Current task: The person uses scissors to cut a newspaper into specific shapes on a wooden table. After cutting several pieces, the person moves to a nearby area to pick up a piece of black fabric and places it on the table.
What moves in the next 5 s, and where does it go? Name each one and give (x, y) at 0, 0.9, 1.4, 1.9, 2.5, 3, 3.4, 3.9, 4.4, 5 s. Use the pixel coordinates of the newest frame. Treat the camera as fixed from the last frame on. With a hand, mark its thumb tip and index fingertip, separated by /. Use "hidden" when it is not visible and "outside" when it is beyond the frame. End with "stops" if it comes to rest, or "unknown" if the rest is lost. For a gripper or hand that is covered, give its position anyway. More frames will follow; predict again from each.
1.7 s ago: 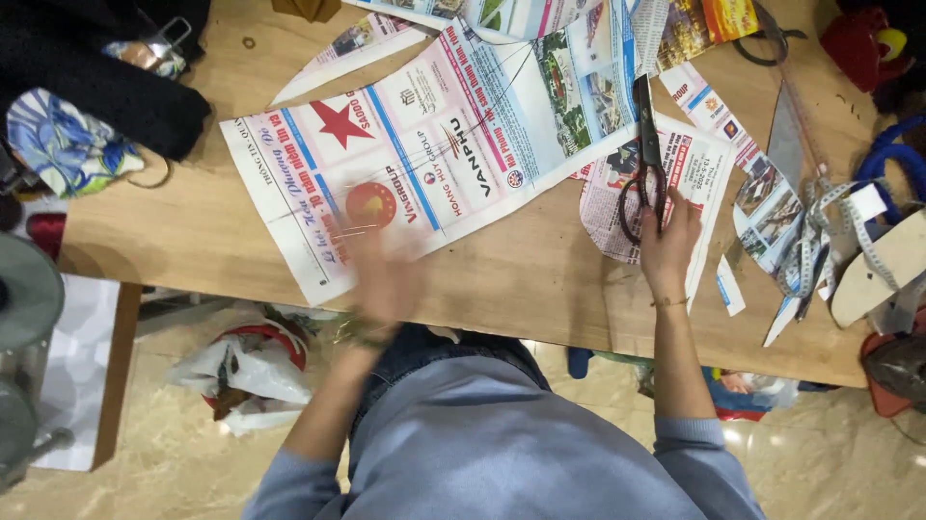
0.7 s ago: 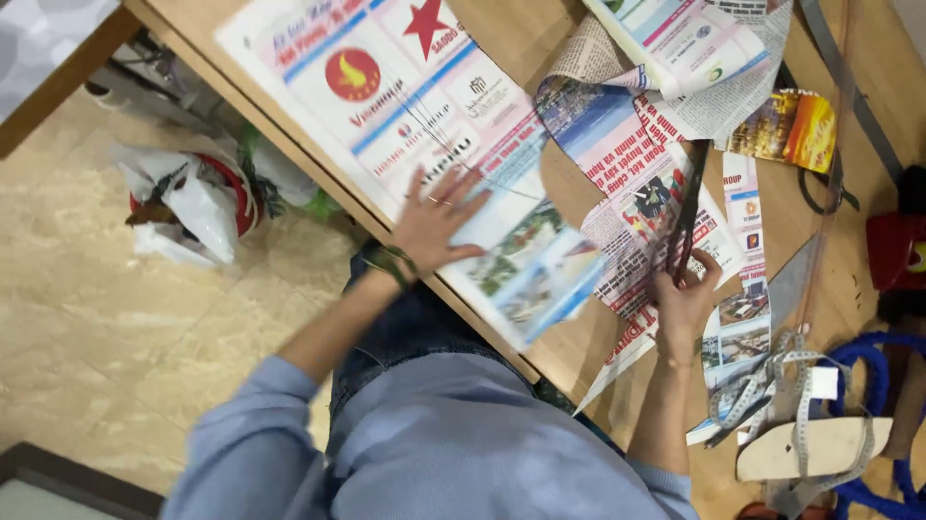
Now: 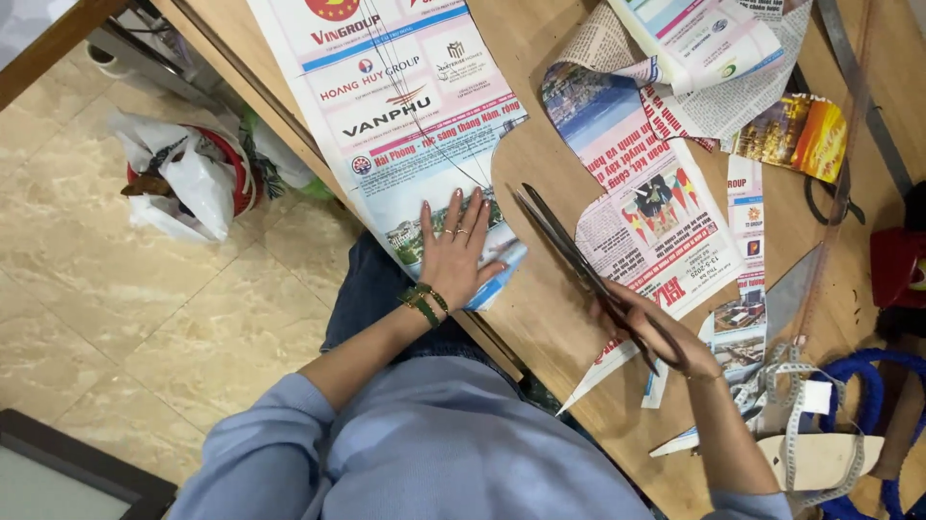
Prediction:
large dark tailor's scissors: (596, 282) (557, 242) (545, 235) (533, 232) (520, 232) (514, 229) (509, 227) (506, 223) (498, 219) (490, 212)
newspaper pattern piece with red star: (434, 79) (443, 82) (445, 82) (449, 84) (453, 90) (460, 95) (452, 95) (458, 96) stops
newspaper pattern piece with round red logo: (383, 144) (391, 142) (393, 144) (394, 147) (397, 156) (403, 160) (399, 165) (402, 165) stops
left hand: (510, 262)/(489, 205) (496, 248)/(503, 211) (495, 249)/(504, 212) (492, 254)/(504, 218) (487, 261)/(499, 224) (482, 265)/(495, 227) (470, 258)/(470, 209) (470, 262)/(472, 213) stops
right hand: (636, 310)/(590, 279) (580, 268)/(560, 237) (565, 261)/(546, 233) (555, 258)/(532, 232) (540, 258)/(520, 235) (532, 254)/(514, 235) (525, 258)/(510, 233) (522, 255)/(507, 231) (513, 250)/(496, 229) (505, 241)/(488, 219)

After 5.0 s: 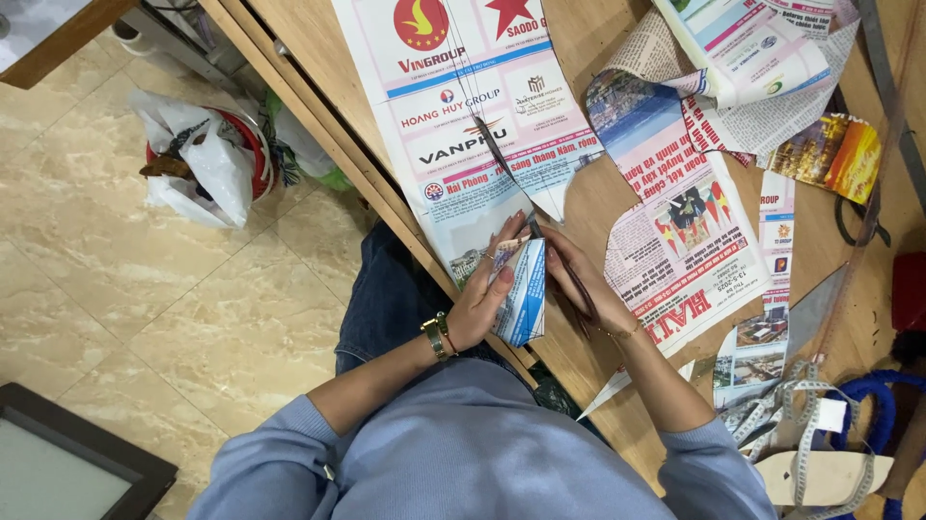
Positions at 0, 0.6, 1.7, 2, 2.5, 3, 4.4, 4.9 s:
large dark tailor's scissors: (531, 217) (529, 202) (517, 175) (514, 173) (514, 165) (508, 143) (492, 98) (479, 86)
newspaper pattern piece with red star: (518, 98) (527, 107) (538, 113) (541, 111) (547, 112) (549, 110) (549, 99) (544, 95)
newspaper pattern piece with round red logo: (453, 170) (463, 174) (474, 187) (474, 185) (478, 188) (481, 190) stops
left hand: (511, 267)/(520, 219) (514, 276)/(524, 225) (510, 290)/(519, 257) (510, 288)/(520, 258) (503, 292)/(521, 263) (514, 293)/(522, 267) (483, 305)/(517, 303) (486, 312)/(521, 313)
right hand: (547, 247)/(526, 223) (545, 233)/(521, 222) (528, 204)/(506, 210) (528, 207)/(514, 192) (533, 209)/(527, 178) (525, 173)/(511, 158) (493, 116)/(484, 116) (480, 98)/(468, 114)

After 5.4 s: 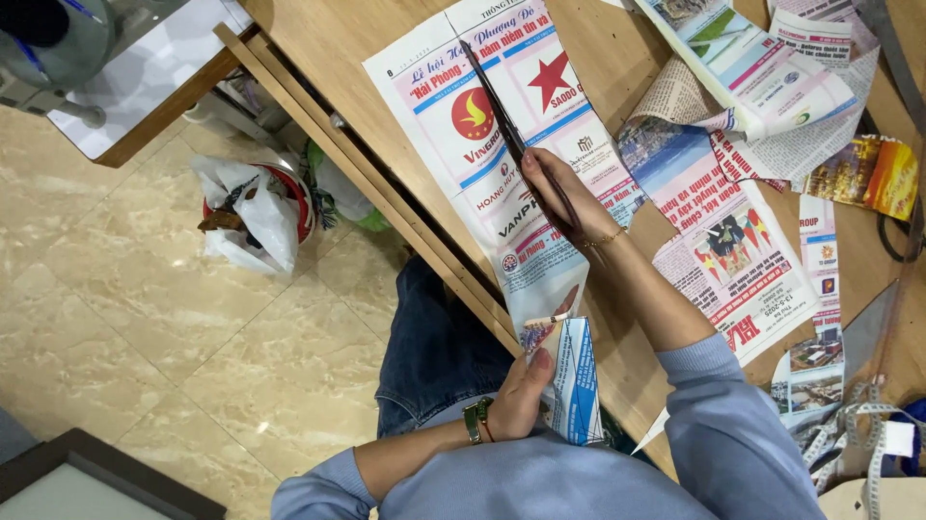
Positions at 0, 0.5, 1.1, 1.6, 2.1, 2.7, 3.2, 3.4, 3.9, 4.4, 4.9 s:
large dark tailor's scissors: (514, 139) (507, 130) (500, 117) (498, 106) (498, 111) (493, 101) (493, 96) (491, 92) (506, 115) (807, 73) (867, 157)
newspaper pattern piece with red star: (573, 136) (570, 132) (569, 127) (573, 119) (573, 119) (573, 119) (573, 119) (573, 119) (573, 119) (555, 108) (480, 91)
newspaper pattern piece with round red logo: (524, 235) (520, 232) (518, 228) (514, 224) (513, 221) (513, 221) (513, 221) (513, 221) (510, 213) (717, 132) (745, 191)
left hand: (546, 355)/(576, 350) (544, 353)/(574, 350) (541, 351)/(571, 346) (534, 360)/(569, 326) (437, 50)/(443, 17) (435, 50)/(431, 19) (435, 49)/(431, 18) (435, 49)/(431, 18) (431, 42)/(426, 13) (518, 80)/(525, 47) (514, 234)/(485, 178)
right hand: (521, 157)/(513, 174) (513, 146)/(501, 153) (505, 130)/(497, 131) (499, 120)/(491, 121) (499, 123)/(492, 125) (493, 122)/(490, 115) (493, 115)/(491, 110) (491, 110)/(489, 106) (488, 146)/(496, 120) (750, 87)/(775, 51) (857, 186)/(834, 168)

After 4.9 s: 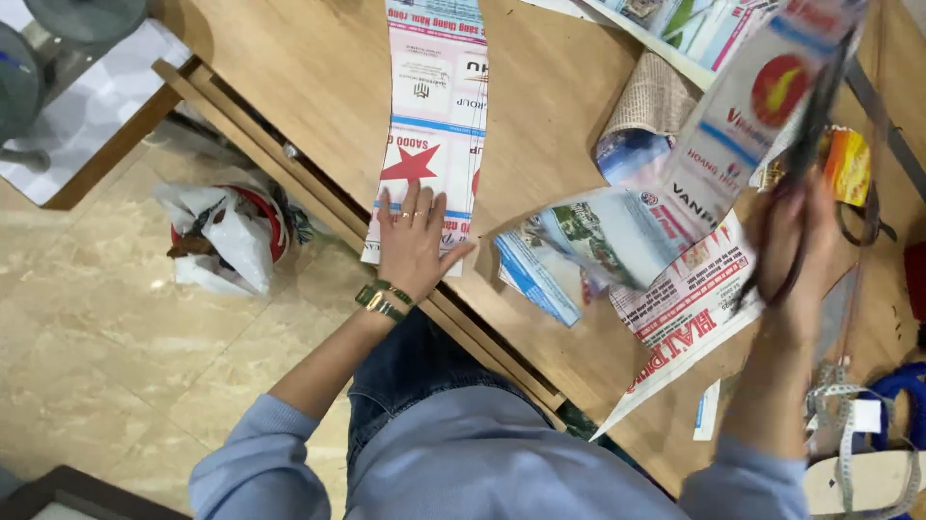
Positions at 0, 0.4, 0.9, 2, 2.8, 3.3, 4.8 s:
large dark tailor's scissors: (803, 159) (625, 261) (625, 284) (504, 280) (504, 276) (502, 268) (491, 247)
newspaper pattern piece with red star: (434, 104) (412, 111) (377, 111) (393, 105) (394, 110) (400, 117) (404, 147)
newspaper pattern piece with round red logo: (694, 195) (568, 222) stops
left hand: (475, 249)/(443, 195) (409, 271)/(434, 229) (427, 258)/(436, 221) (440, 238)/(461, 207) (442, 242)/(462, 210) (447, 249)/(465, 218) (454, 281)/(474, 245)
right hand: (796, 188)/(774, 169) (643, 286)/(614, 279) (638, 311)/(618, 290) (518, 310)/(509, 283) (516, 306)/(509, 281) (513, 296)/(506, 273) (496, 264)/(489, 246)

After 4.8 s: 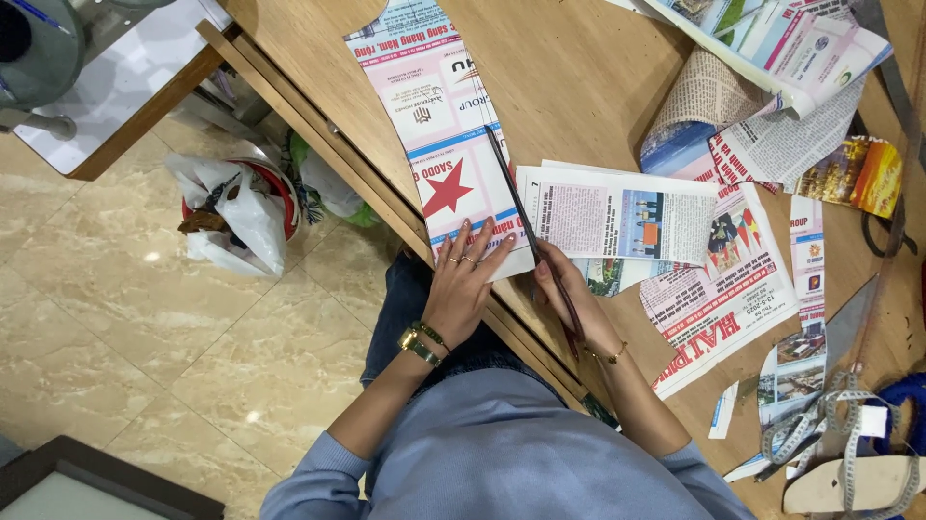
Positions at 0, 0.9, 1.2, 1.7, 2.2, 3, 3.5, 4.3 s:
large dark tailor's scissors: (532, 241) (522, 222) (523, 224) (516, 240) (513, 245) (505, 232) (500, 217) (494, 196)
left hand: (492, 273)/(516, 238) (492, 276)/(501, 234) (476, 205)/(484, 170) (469, 172)/(472, 140) (470, 176)/(470, 142) stops
right hand: (540, 259)/(528, 240) (539, 247)/(519, 227) (542, 247)/(519, 226) (527, 261)/(515, 239) (521, 269)/(512, 250) (512, 253)/(503, 234) (506, 238)/(500, 223) (498, 213)/(502, 206)

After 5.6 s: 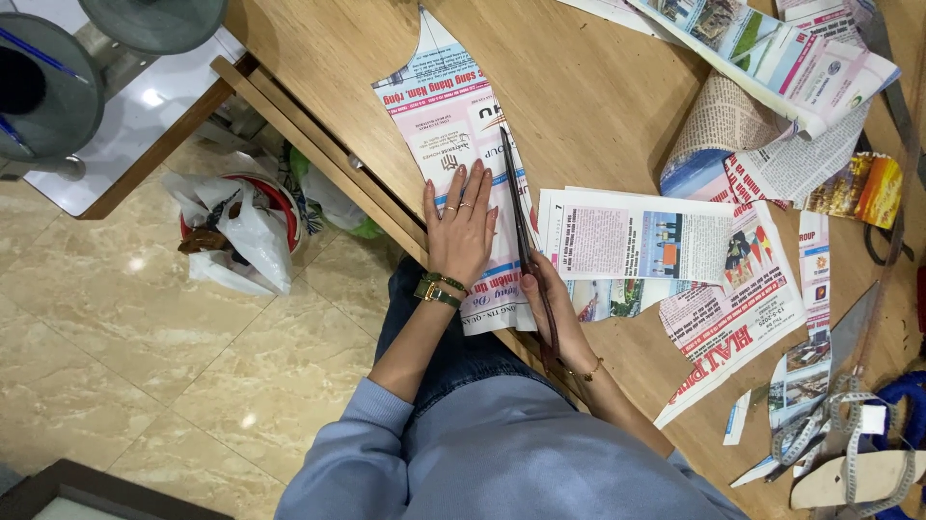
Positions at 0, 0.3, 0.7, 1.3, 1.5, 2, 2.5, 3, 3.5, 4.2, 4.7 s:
large dark tailor's scissors: (525, 246) (525, 239) (520, 228) (521, 215) (520, 208) (518, 198) (521, 189) (535, 180) (627, 212) (824, 303) (833, 295)
newspaper pattern piece with red star: (463, 173) (463, 174) (463, 174) (463, 174) (462, 175) (464, 174) (465, 174) (468, 172) (470, 164) (434, 148) (392, 100)
left hand: (495, 208)/(491, 170) (495, 207)/(491, 171) (493, 207)/(490, 170) (493, 206)/(491, 169) (493, 207)/(490, 169) (496, 206)/(490, 169) (495, 206)/(490, 170) (497, 204)/(492, 168) (482, 209)/(435, 183) (415, 183)/(411, 178) (353, 86)/(354, 68)
right hand: (529, 270)/(527, 247) (526, 258)/(524, 238) (524, 253)/(523, 233) (518, 233)/(522, 215) (519, 229)/(524, 213) (522, 218)/(523, 200) (527, 209)/(520, 194) (542, 201)/(525, 191) (598, 250)/(615, 221) (776, 314)/(824, 309) (667, 300)/(681, 254)

